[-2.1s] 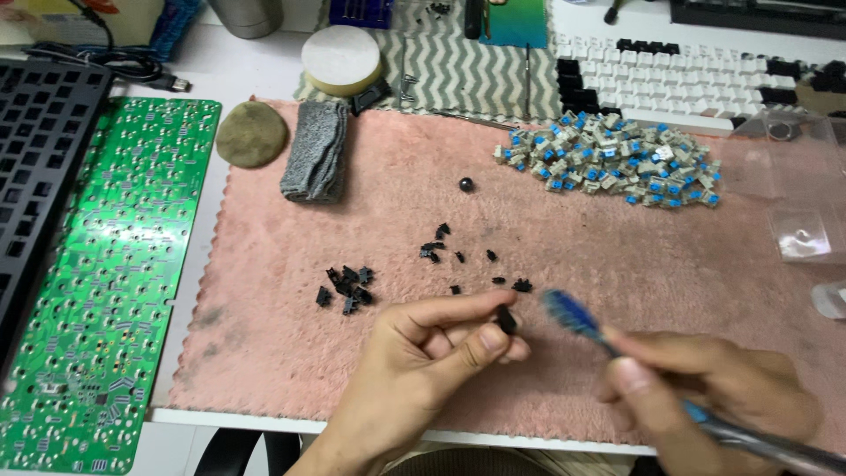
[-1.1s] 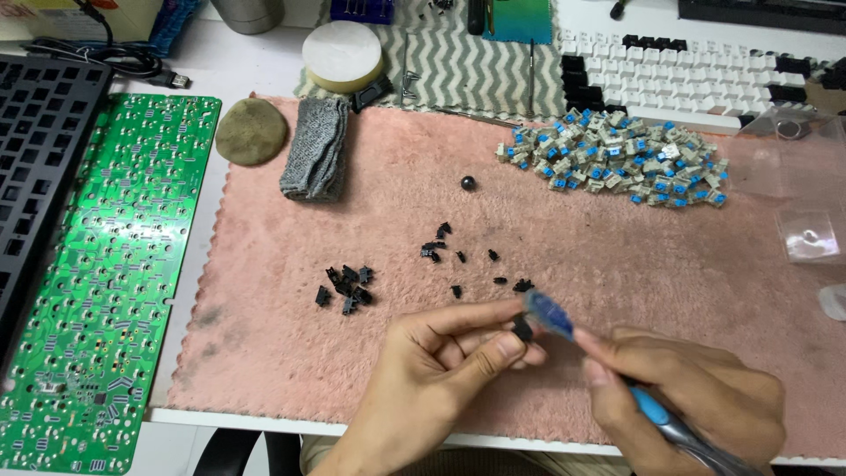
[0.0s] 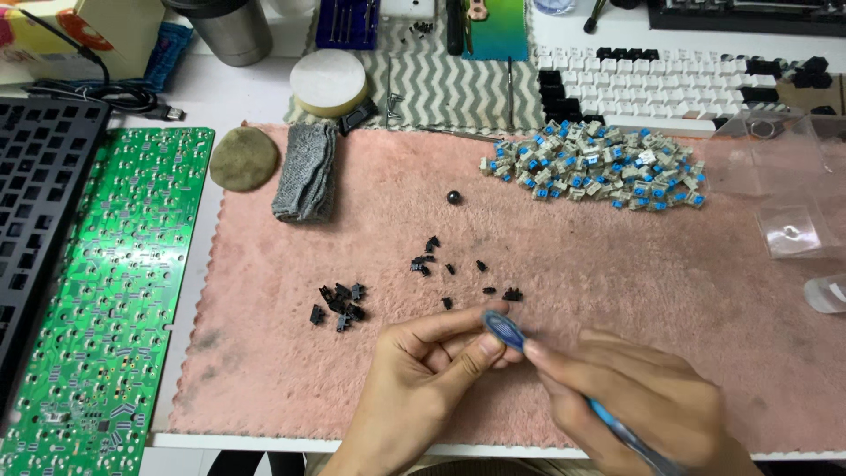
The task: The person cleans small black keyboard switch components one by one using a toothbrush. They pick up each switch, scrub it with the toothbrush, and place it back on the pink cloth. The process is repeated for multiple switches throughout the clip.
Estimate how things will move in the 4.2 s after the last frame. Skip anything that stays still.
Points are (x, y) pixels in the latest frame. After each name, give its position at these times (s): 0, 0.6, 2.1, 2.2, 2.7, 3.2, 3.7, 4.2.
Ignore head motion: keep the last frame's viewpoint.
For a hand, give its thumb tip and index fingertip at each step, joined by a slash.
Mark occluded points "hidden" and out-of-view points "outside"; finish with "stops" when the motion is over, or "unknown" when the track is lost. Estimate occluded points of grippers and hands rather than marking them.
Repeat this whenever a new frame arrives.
blue and grey toothbrush: (605, 418) (622, 399) (624, 414) (604, 403) (695, 404) (664, 399) (631, 410) (620, 409)
left hand: (499, 350)/(507, 310) (495, 344)/(507, 308) (502, 351)/(510, 316) (499, 350)/(508, 329) (494, 346)/(503, 314) (491, 343)/(498, 303) (498, 350)/(496, 329) (495, 350)/(495, 328)
right hand: (556, 375)/(538, 353) (576, 343)/(563, 331) (551, 371)/(535, 362) (533, 369)/(513, 340) (614, 359)/(606, 334) (593, 355)/(584, 330) (559, 373)/(551, 345) (545, 361)/(541, 345)

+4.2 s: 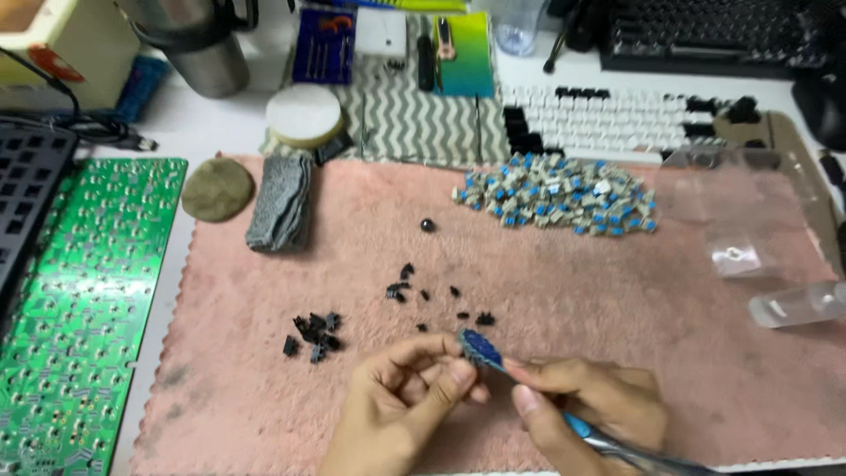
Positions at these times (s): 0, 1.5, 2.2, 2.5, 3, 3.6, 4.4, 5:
blue and grey toothbrush: (586, 431) (621, 423) (617, 432) (618, 430) (582, 435) (631, 425) (610, 441) (587, 426)
left hand: (468, 377)/(467, 355) (478, 368)/(475, 353) (462, 361)/(461, 341) (464, 367)/(462, 345) (467, 370)/(469, 330) (469, 386)/(451, 332) (465, 379)/(472, 360) (472, 380)/(470, 359)
right hand: (515, 387)/(510, 371) (544, 388)/(528, 367) (532, 390)/(517, 368) (541, 390)/(524, 367) (520, 399)/(509, 379) (530, 398)/(512, 382) (532, 405)/(513, 388) (514, 397)/(500, 380)

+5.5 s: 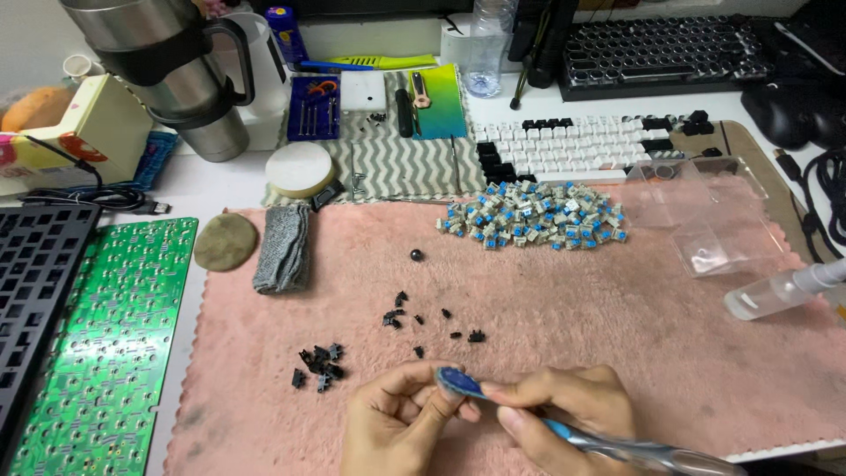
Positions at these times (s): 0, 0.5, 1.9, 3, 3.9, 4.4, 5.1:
blue and grey toothbrush: (575, 438) (583, 430) (547, 416) (539, 412) (549, 440) (556, 358) (580, 344)
small black switch part: hidden (432, 361) (460, 380) hidden (441, 383) (290, 336) hidden
left hand: (462, 387)/(467, 372) (431, 376)/(437, 350) (461, 392)/(462, 382) (454, 378)/(456, 368) (431, 390)/(440, 375) (287, 351)/(295, 337) (342, 341)/(348, 327)
right hand: (504, 415)/(486, 397) (509, 409)/(491, 393) (493, 392)/(496, 415) (482, 389)/(501, 422) (498, 416)/(466, 375) (524, 338)/(505, 314) (538, 306)/(525, 289)

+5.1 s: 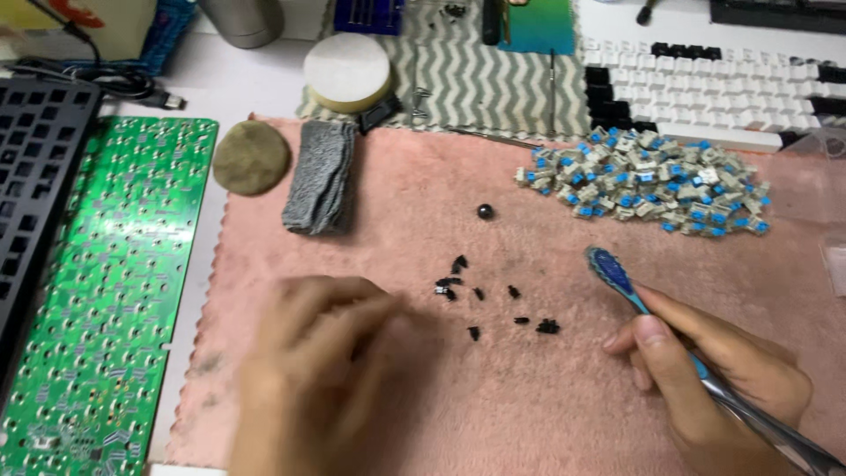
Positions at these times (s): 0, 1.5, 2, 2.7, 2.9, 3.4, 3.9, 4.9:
blue and grey toothbrush: (701, 373) outside outside (652, 475) (663, 468) (656, 462) (665, 469) outside
small black switch part: (547, 327) (472, 371) (500, 357) hidden hidden hidden (518, 377) (514, 388)
left hand: (397, 322)/(405, 303) (466, 403)/(479, 349) (502, 390)/(505, 349) (542, 431)/(548, 402) (523, 406)/(552, 398) (507, 400)/(505, 380) (510, 405)/(497, 396) (510, 399)/(525, 371)
right hand: (647, 311)/(630, 283) (577, 466)/(553, 413) (612, 453)/(580, 402) (581, 435)/(563, 395) (598, 426)/(578, 386) (585, 414)/(572, 376) (587, 414)/(567, 375) (578, 425)/(565, 389)

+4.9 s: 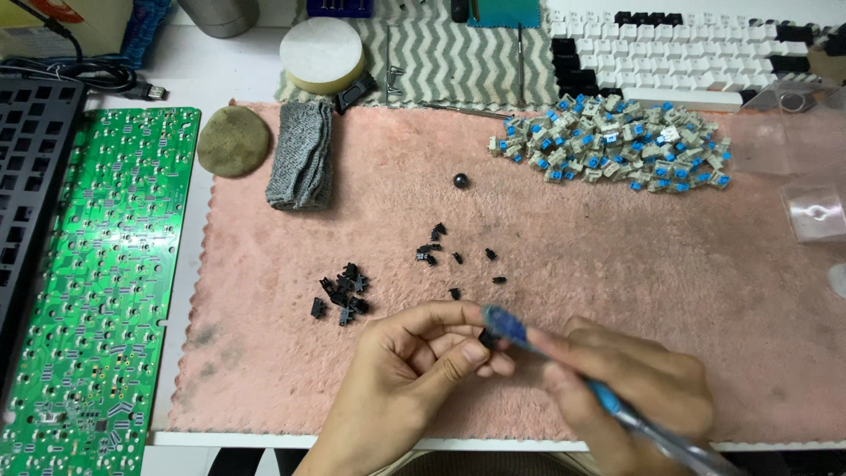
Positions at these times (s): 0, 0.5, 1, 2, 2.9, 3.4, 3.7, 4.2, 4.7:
blue and grey toothbrush: (611, 402) (594, 427) (606, 416) (617, 415) (616, 426) (610, 422) (649, 409) (679, 384) (647, 421)
small black switch part: (488, 340) (490, 328) (490, 333) (489, 342) (477, 323) (473, 320) (428, 296) (431, 294) (487, 334)
left hand: (483, 348)/(498, 324) (482, 347)/(494, 321) (482, 344)/(495, 319) (497, 367)/(493, 312) (472, 338)/(486, 317) (498, 361)/(493, 355) (508, 355)/(508, 354) (435, 304)/(435, 285) (499, 362)/(497, 323)
right hand: (544, 365)/(531, 333) (527, 395)/(514, 363) (540, 384)/(529, 348) (551, 382)/(541, 347) (554, 382)/(545, 350) (552, 384)/(546, 351) (593, 357)/(585, 322) (610, 318)/(604, 283) (582, 375)/(572, 337)

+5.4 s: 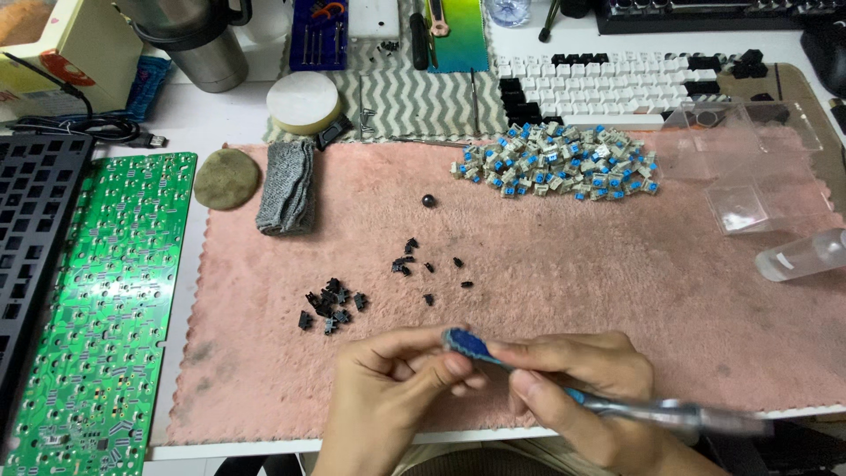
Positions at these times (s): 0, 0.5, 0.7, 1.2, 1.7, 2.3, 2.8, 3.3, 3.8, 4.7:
blue and grey toothbrush: (601, 402) (595, 403) (591, 397) (620, 385) (576, 404) (581, 411) (582, 411) (572, 413) (585, 399) (577, 421)
small black switch part: (460, 338) (464, 343) (465, 345) (425, 312) (460, 330) hidden hidden hidden (442, 327) (459, 350)
left hand: (469, 364)/(472, 340) (476, 364)/(479, 341) (479, 360)/(474, 339) (435, 329)/(432, 303) (465, 349)/(480, 327) (470, 352)/(478, 349) (459, 354)/(462, 365) (477, 360)/(487, 367) (443, 334)/(453, 323) (474, 373)/(452, 348)
right hand: (518, 381)/(491, 352) (512, 376)/(485, 347) (512, 367)/(486, 339) (534, 346)/(514, 317) (526, 372)/(520, 344) (523, 378)/(509, 347) (517, 376)/(498, 349) (514, 378)/(499, 351) (532, 356)/(518, 327) (530, 387)/(522, 358)

